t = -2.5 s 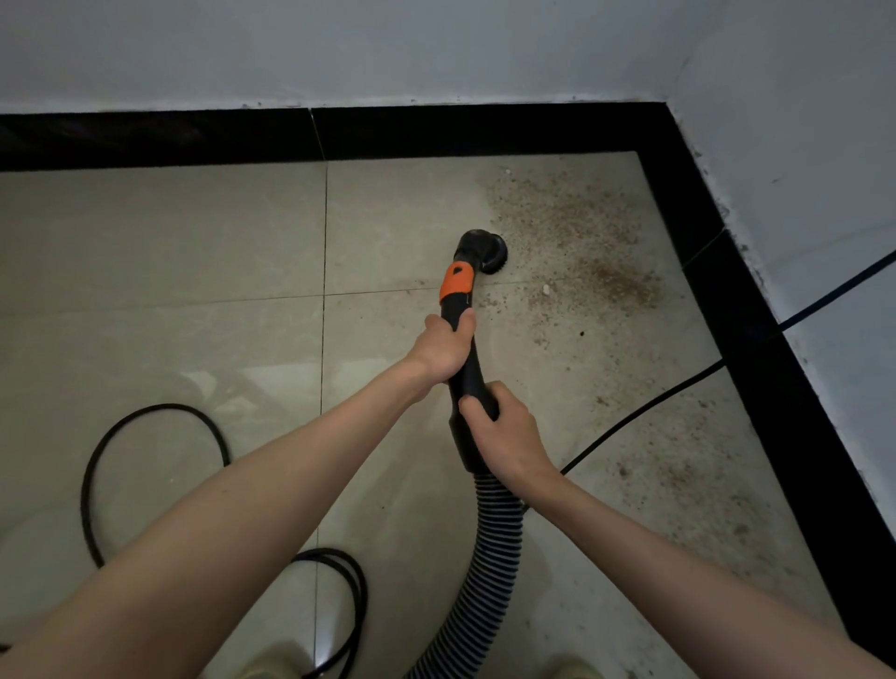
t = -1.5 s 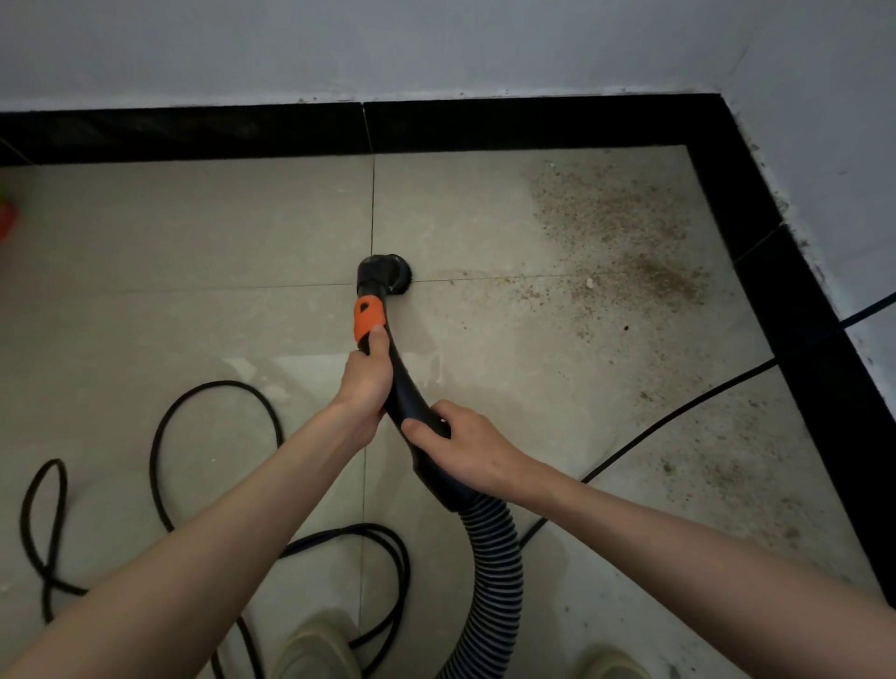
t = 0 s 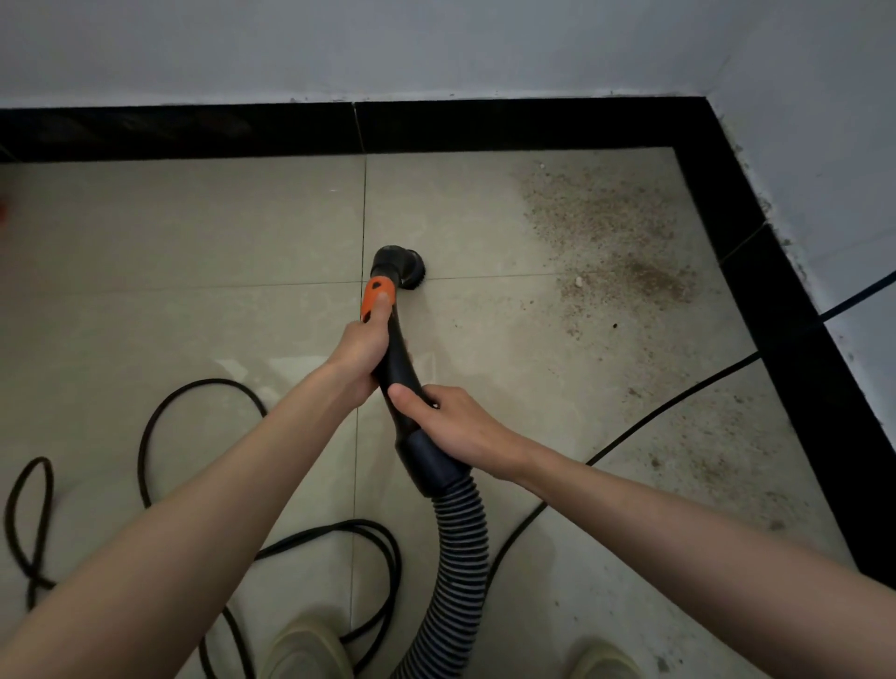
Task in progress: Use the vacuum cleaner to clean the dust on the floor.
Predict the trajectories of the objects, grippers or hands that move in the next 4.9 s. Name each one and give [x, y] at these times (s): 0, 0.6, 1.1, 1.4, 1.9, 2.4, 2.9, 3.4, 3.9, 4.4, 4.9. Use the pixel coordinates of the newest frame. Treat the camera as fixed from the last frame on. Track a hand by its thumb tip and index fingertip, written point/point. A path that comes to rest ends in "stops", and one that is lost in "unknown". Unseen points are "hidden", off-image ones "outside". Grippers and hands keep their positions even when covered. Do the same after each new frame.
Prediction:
black and orange vacuum nozzle with ribbed hose: [398, 372] [413, 412] [453, 430] [453, 386] [491, 388] [507, 399] [503, 321] [483, 296] [515, 247] [559, 247] [598, 250]
left hand: [389, 288]/[398, 328] [396, 336]/[409, 372] [445, 349]/[450, 382] [451, 308]/[450, 343] [502, 311]/[500, 354] [521, 324]/[515, 368] [507, 281]/[509, 305] [476, 225]/[485, 254] [502, 193]/[498, 225] [548, 192]/[543, 220] [589, 187]/[574, 209]
right hand: [386, 382]/[399, 422] [401, 423]/[420, 475] [445, 441]/[466, 494] [442, 391]/[456, 441] [477, 392]/[484, 439] [497, 404]/[498, 449] [494, 321]/[502, 367] [485, 330]/[494, 352] [526, 263]/[538, 287] [560, 264]/[568, 286] [599, 257]/[596, 281]

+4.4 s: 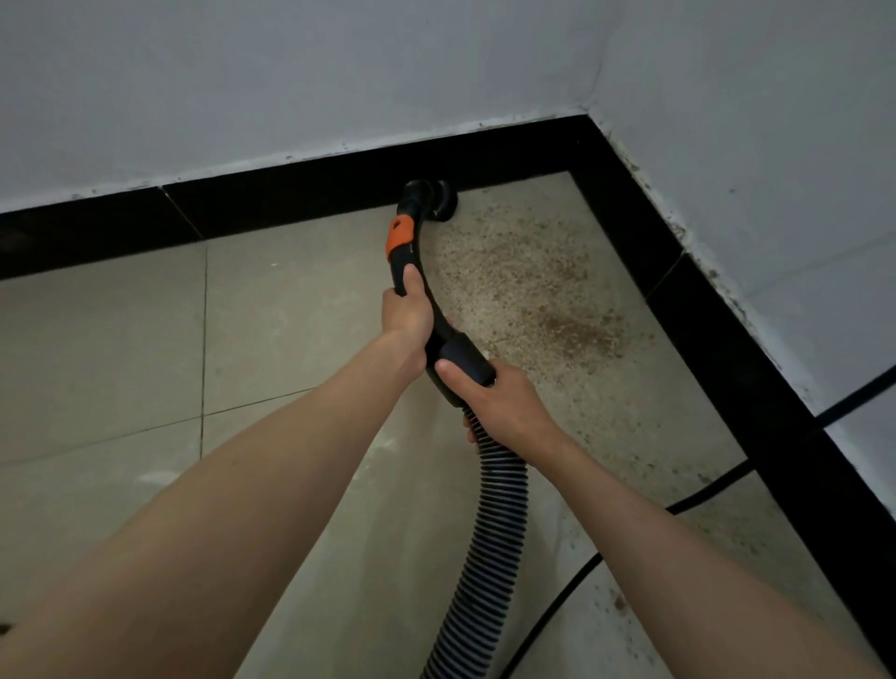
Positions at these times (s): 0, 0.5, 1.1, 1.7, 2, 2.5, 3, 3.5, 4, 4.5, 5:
black and orange vacuum nozzle with ribbed hose: [440, 333] [491, 325] [554, 302] [577, 278] [571, 275] [557, 289] [565, 320] [569, 331] [589, 260] [613, 353] [644, 451]
left hand: [412, 265]/[422, 293] [465, 248]/[459, 272] [532, 226]/[520, 251] [562, 202]/[544, 236] [565, 204]/[548, 235] [559, 219]/[545, 257] [566, 251]/[557, 294] [568, 251]/[560, 294] [576, 174]/[567, 216] [613, 247]/[595, 296] [646, 326]/[620, 369]
right hand: [438, 363]/[457, 389] [489, 342]/[493, 371] [558, 314]/[559, 345] [583, 287]/[578, 325] [581, 285]/[575, 323] [565, 298]/[562, 340] [572, 337]/[573, 380] [573, 355]/[578, 396] [591, 276]/[601, 316] [621, 390]/[623, 436] [651, 529]/[655, 570]

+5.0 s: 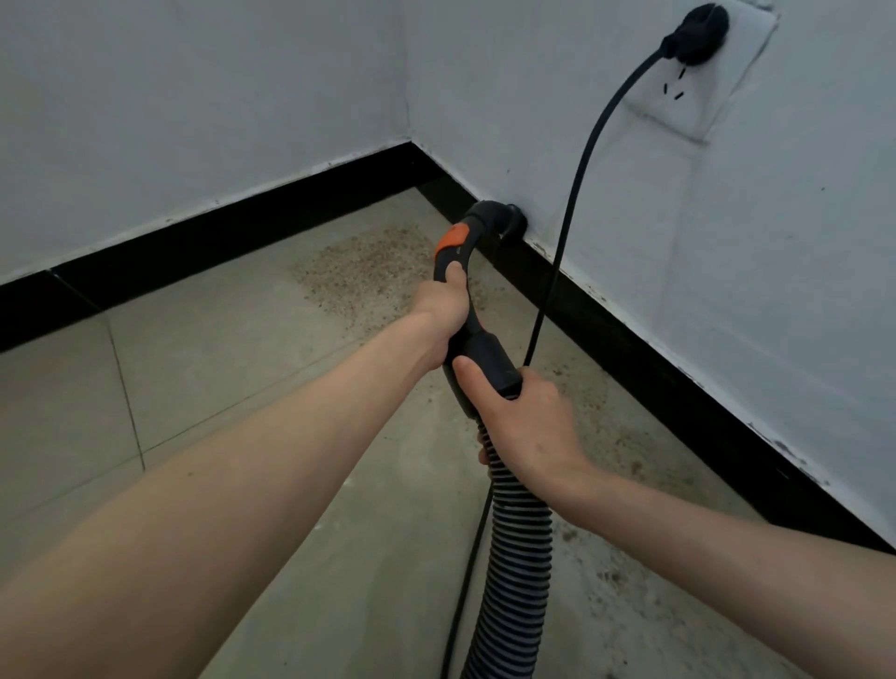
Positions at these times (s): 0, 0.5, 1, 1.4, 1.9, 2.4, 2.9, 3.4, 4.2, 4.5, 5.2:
black and orange vacuum nozzle with ribbed hose: [468, 333] [331, 334] [296, 343] [337, 323] [405, 294] [404, 258] [399, 253] [338, 294] [311, 346] [334, 341] [407, 314]
left hand: [453, 261]/[458, 300] [296, 275]/[316, 305] [249, 300]/[267, 324] [296, 273]/[310, 302] [378, 240]/[384, 267] [385, 210]/[385, 236] [386, 206]/[386, 228] [306, 247]/[307, 273] [269, 301]/[278, 325] [295, 294]/[300, 321] [388, 258]/[391, 287]
right hand: [455, 354]/[481, 391] [318, 349]/[351, 374] [289, 352]/[321, 374] [333, 328]/[358, 356] [401, 296]/[413, 328] [400, 257]/[408, 291] [395, 255]/[404, 286] [337, 295]/[359, 325] [303, 351]/[337, 387] [329, 347]/[359, 384] [408, 313]/[419, 355]

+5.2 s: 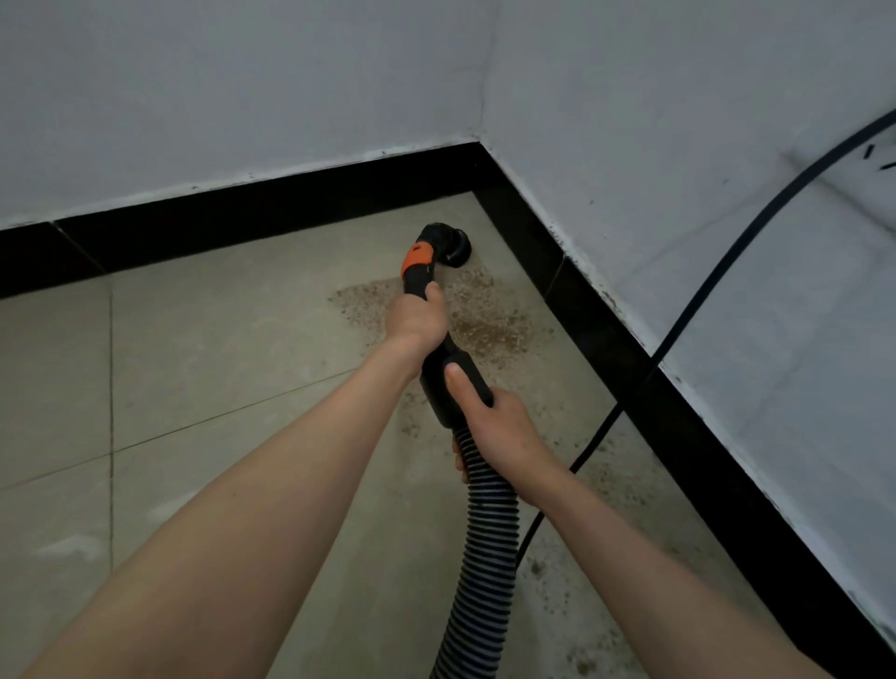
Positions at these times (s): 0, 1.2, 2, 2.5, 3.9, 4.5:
black and orange vacuum nozzle with ribbed hose: [441, 356] [297, 419] [343, 424] [400, 405] [470, 380] [478, 420]
left hand: [430, 282]/[427, 313] [267, 350]/[276, 372] [321, 346]/[311, 372] [382, 329]/[375, 355] [471, 302]/[442, 311] [488, 340]/[480, 366]
right hand: [444, 363]/[447, 414] [292, 451]/[328, 492] [326, 471]/[366, 489] [391, 446]/[424, 477] [456, 408]/[475, 433] [455, 460]/[475, 491]

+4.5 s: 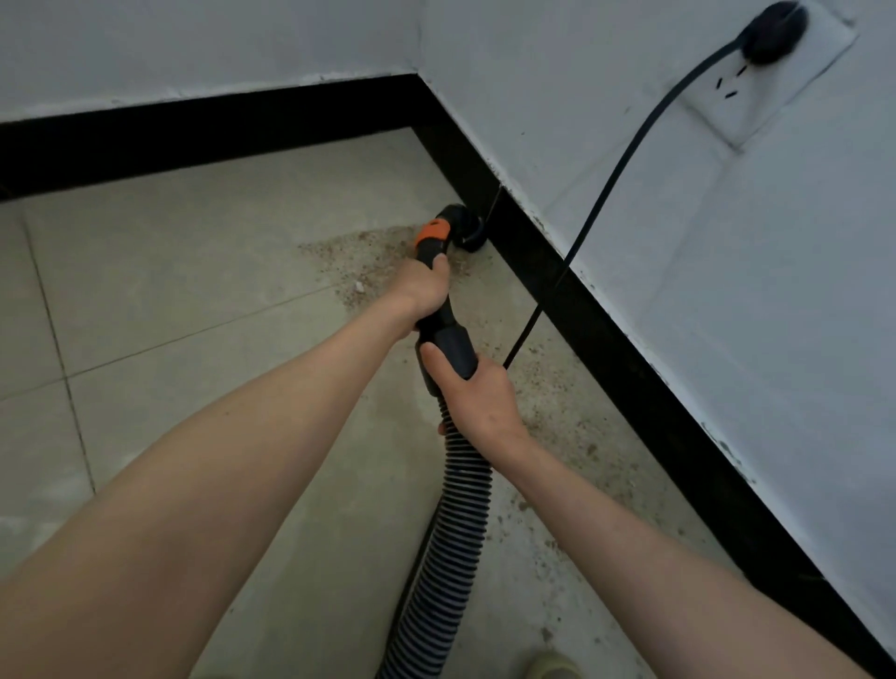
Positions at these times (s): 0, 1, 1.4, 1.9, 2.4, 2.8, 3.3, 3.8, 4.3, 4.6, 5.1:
black and orange vacuum nozzle with ribbed hose: [435, 319] [246, 366] [296, 357] [370, 336] [442, 325] [436, 297] [351, 302] [275, 400] [338, 410] [372, 406] [412, 381]
left hand: [441, 252]/[433, 280] [214, 292]/[222, 320] [268, 283]/[266, 312] [354, 260]/[342, 289] [441, 257]/[425, 282] [436, 231]/[422, 260] [329, 243]/[329, 266] [235, 326]/[239, 349] [296, 332]/[287, 358] [337, 325]/[325, 351] [388, 302]/[371, 327]
right hand: [421, 343]/[436, 374] [228, 411]/[279, 422] [278, 396]/[320, 413] [365, 365]/[394, 390] [438, 346]/[453, 375] [428, 312]/[445, 338] [359, 331]/[383, 345] [283, 451]/[328, 456] [353, 461]/[377, 466] [373, 450]/[398, 442] [411, 415]/[427, 424]

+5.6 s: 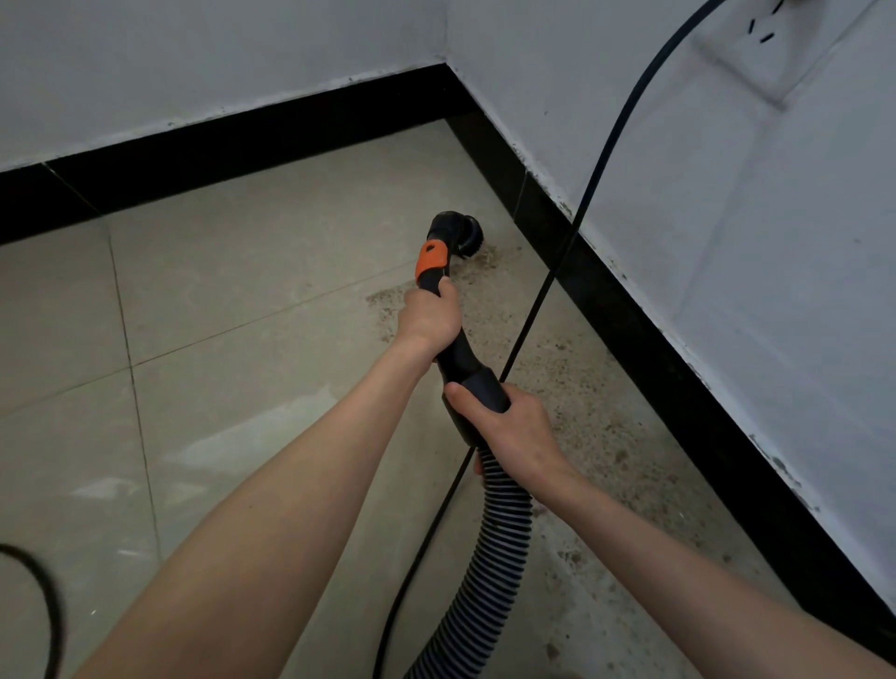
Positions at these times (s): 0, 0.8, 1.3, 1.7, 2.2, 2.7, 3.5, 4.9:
black and orange vacuum nozzle with ribbed hose: [456, 357] [406, 312] [458, 293] [399, 311] [240, 388] [317, 423] [405, 401] [401, 392]
left hand: [443, 279]/[432, 303] [397, 241]/[389, 268] [457, 223]/[442, 249] [389, 243]/[382, 269] [224, 319]/[227, 346] [303, 339]/[292, 367] [378, 323]/[366, 352] [378, 315]/[378, 342]
right hand: [445, 384]/[468, 409] [395, 336]/[419, 356] [442, 308]/[461, 329] [382, 334]/[407, 354] [193, 424]/[248, 441] [281, 468]/[328, 500] [408, 433]/[430, 459] [412, 429]/[435, 447]

